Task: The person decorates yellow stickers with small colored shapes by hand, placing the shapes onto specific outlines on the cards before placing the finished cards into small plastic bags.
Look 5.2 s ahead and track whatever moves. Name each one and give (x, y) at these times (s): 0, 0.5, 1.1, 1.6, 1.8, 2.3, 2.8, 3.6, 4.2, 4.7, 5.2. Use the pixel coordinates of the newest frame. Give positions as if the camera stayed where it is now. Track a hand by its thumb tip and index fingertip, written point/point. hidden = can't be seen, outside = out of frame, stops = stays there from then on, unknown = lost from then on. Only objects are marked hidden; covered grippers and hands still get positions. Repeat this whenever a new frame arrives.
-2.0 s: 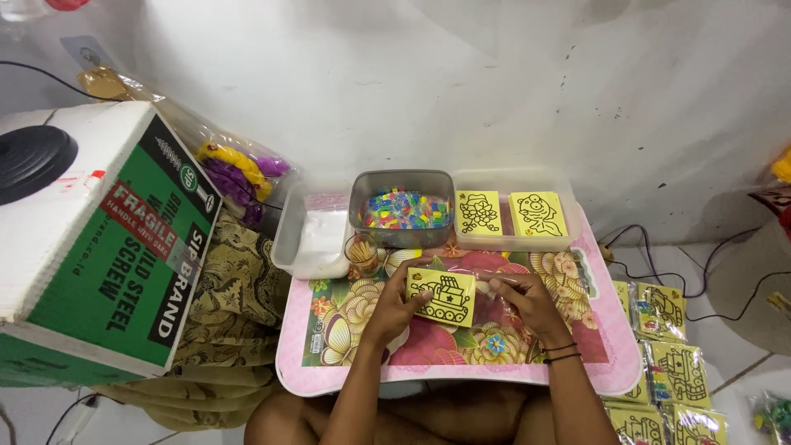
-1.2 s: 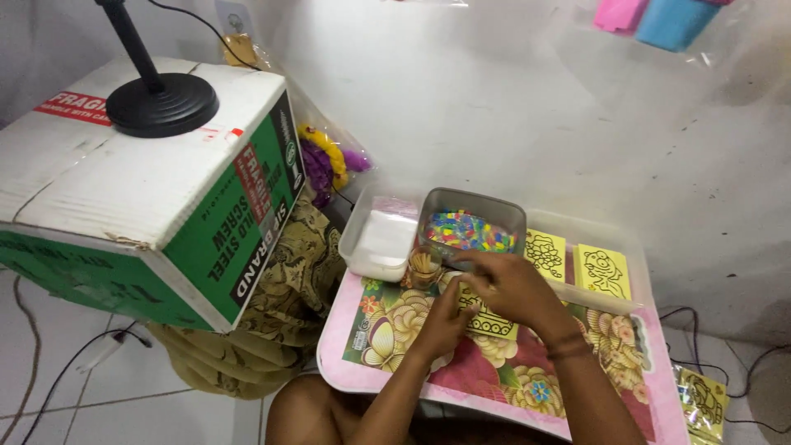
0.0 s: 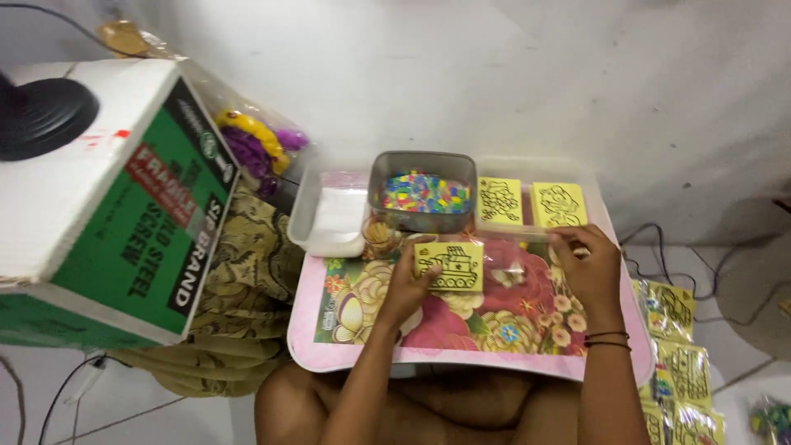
wooden toothpick: (534, 231) (502, 266) hidden hidden hidden hidden hidden hidden hidden hidden hidden
bunch of small colored pieces: hidden hidden hidden hidden hidden hidden hidden hidden (404, 181) (500, 210) (525, 260)
right hand: (547, 238)/(549, 232) (496, 274)/(495, 270) (503, 262)/(494, 271) (508, 265)/(470, 269) (508, 282)/(492, 292) (493, 282)/(475, 282) (524, 252)/(498, 255) (432, 191)/(423, 194) (416, 189)/(400, 181) (502, 220)/(509, 209) (526, 268)/(529, 247)

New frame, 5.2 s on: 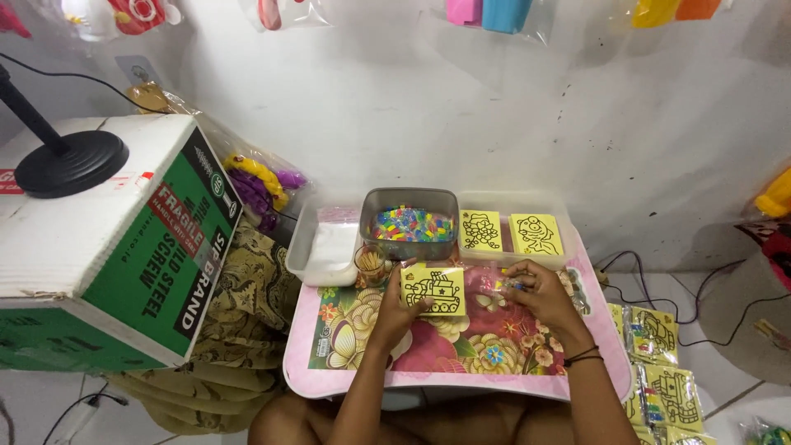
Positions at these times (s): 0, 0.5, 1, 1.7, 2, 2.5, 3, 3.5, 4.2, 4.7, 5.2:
yellow card with tank drawing: (434, 290) (431, 293) (436, 300) (440, 300) (443, 304) (434, 275) (442, 299) (443, 306) (447, 304) (449, 302) (448, 309)
small clear plastic bag: (451, 289) (446, 292) (449, 302) (453, 303) (454, 303) (441, 270) (445, 292) (446, 297) (448, 294) (450, 292) (448, 304)
bunch of small colored pieces: (502, 286) (471, 282) (438, 297) (442, 290) (440, 293) (422, 266) (445, 308) (448, 317) (454, 315) (456, 313) (456, 321)
left hand: (432, 300)/(414, 259) (429, 303)/(415, 258) (424, 289)/(421, 264) (425, 292)/(429, 276) (424, 298)/(432, 283) (415, 282)/(418, 273) (430, 290)/(433, 285) (420, 287)/(424, 296) (426, 290)/(427, 294) (423, 289)/(420, 271) (422, 287)/(413, 259)
right hand: (503, 293)/(505, 273) (462, 290)/(475, 267) (445, 303)/(448, 290) (456, 297)/(456, 294) (452, 298)/(456, 292) (472, 284)/(462, 276) (459, 291)/(465, 293) (460, 290)/(466, 255) (467, 287)/(472, 257) (468, 283)/(471, 257) (473, 280)/(468, 270)

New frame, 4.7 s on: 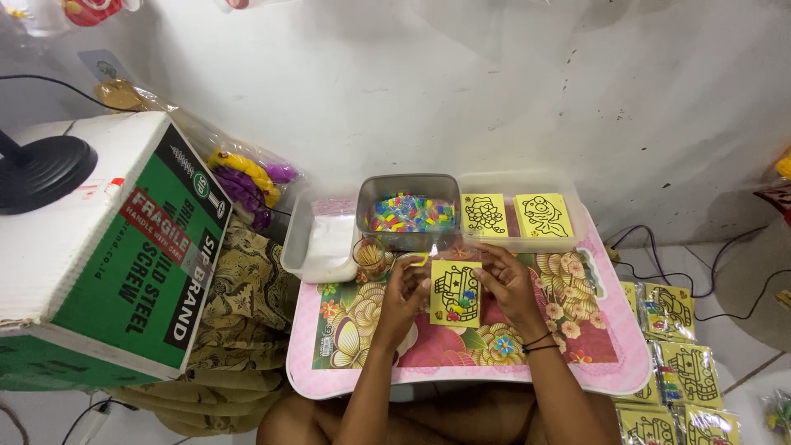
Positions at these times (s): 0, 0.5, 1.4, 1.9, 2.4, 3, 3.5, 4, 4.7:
yellow card with tank drawing: (455, 293) (454, 300) (462, 300) (466, 282) (549, 339) outside outside outside outside
small clear plastic bag: (455, 282) (454, 295) (462, 298) (466, 282) (549, 339) outside outside outside outside
bunch of small colored pieces: (462, 304) (463, 312) (471, 311) (474, 295) (554, 355) hidden hidden hidden hidden
left hand: (427, 281)/(423, 261) (426, 279)/(414, 250) (430, 281)/(424, 263) (433, 284)/(436, 276) (432, 288)/(439, 283) (435, 292)/(438, 285) stops
right hand: (474, 272)/(476, 244) (479, 267)/(473, 258) (475, 263)/(473, 274) (473, 267)/(477, 258) (557, 332)/(548, 314) outside outside outside outside/(760, 419)

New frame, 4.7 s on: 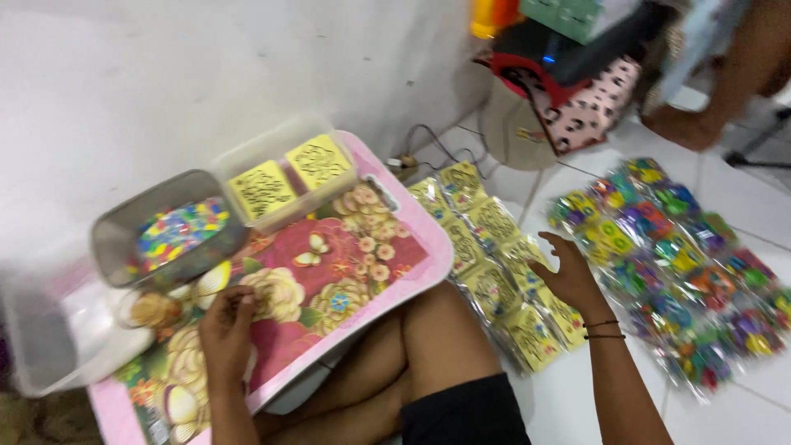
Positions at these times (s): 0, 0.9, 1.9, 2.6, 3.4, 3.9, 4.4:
small clear plastic bag: hidden hidden (92, 311) (20, 288) (240, 289) (257, 298) (247, 292)
left hand: (249, 300)/(252, 291) (226, 304)/(222, 287) (131, 315)/(112, 319) (68, 307)/(34, 283) (254, 311)/(238, 285) (248, 300)/(228, 272) (249, 292)/(224, 261)
right hand: (531, 267)/(540, 236) (255, 284)/(273, 281) (257, 258)/(287, 263) (255, 255)/(290, 261) (266, 233)/(244, 255) (258, 247)/(252, 254) (260, 244)/(256, 251)

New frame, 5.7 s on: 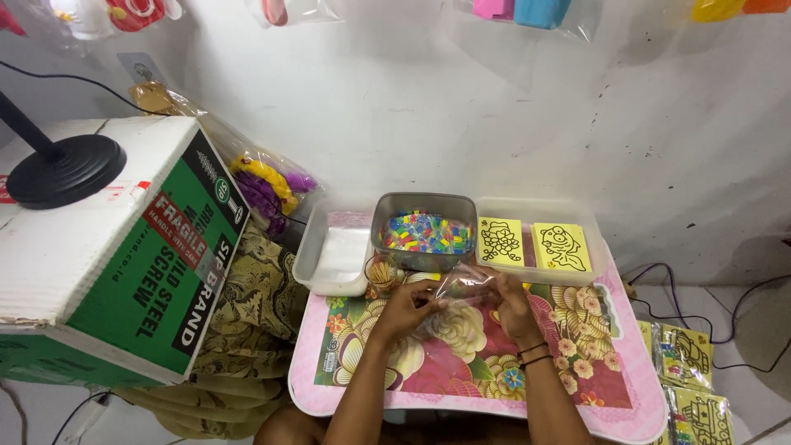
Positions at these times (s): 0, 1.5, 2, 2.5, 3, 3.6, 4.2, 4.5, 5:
small clear plastic bag: (452, 303) (455, 311) (458, 310) (455, 321) (452, 320) (445, 322) (437, 321) (443, 324) (443, 324)
left hand: (443, 306)/(446, 288) (441, 299)/(451, 289) (436, 294)/(451, 291) (443, 300)/(446, 306) (446, 305)/(444, 304) stops
right hand: (502, 276)/(477, 267) (501, 276)/(469, 293) (492, 278)/(455, 289) (494, 284)/(475, 300) (498, 282)/(472, 271) (507, 277)/(481, 288) (544, 236)/(545, 230) (539, 253)/(557, 251) (535, 251)/(556, 251)

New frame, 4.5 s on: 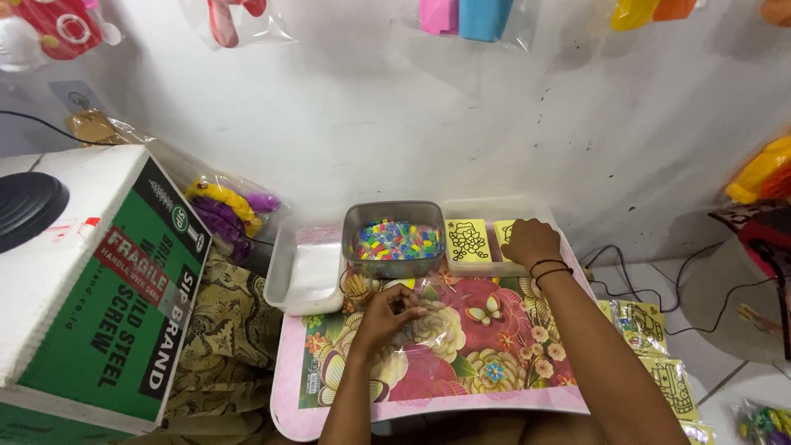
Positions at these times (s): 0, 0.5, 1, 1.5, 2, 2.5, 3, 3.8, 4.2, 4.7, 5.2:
small clear plastic bag: (423, 328) (423, 327) (422, 329) (422, 332) (419, 335) (419, 338) (411, 341) (417, 338) (420, 334) (420, 336) (418, 340)
yellow card with fish drawing: (515, 237) (517, 237) (520, 223) (487, 251) (476, 271) (465, 284) (453, 290) (435, 312) (432, 317) (423, 332) (417, 344)
right hand: (506, 247)/(522, 243) (502, 246)/(521, 243) (534, 215)/(533, 211) (510, 257)/(500, 240) (487, 277)/(507, 248) (483, 282)/(486, 256) (472, 285)/(473, 263) (455, 295)/(449, 281) (451, 299)/(445, 290) (446, 304)/(433, 296) (436, 325)/(432, 308)

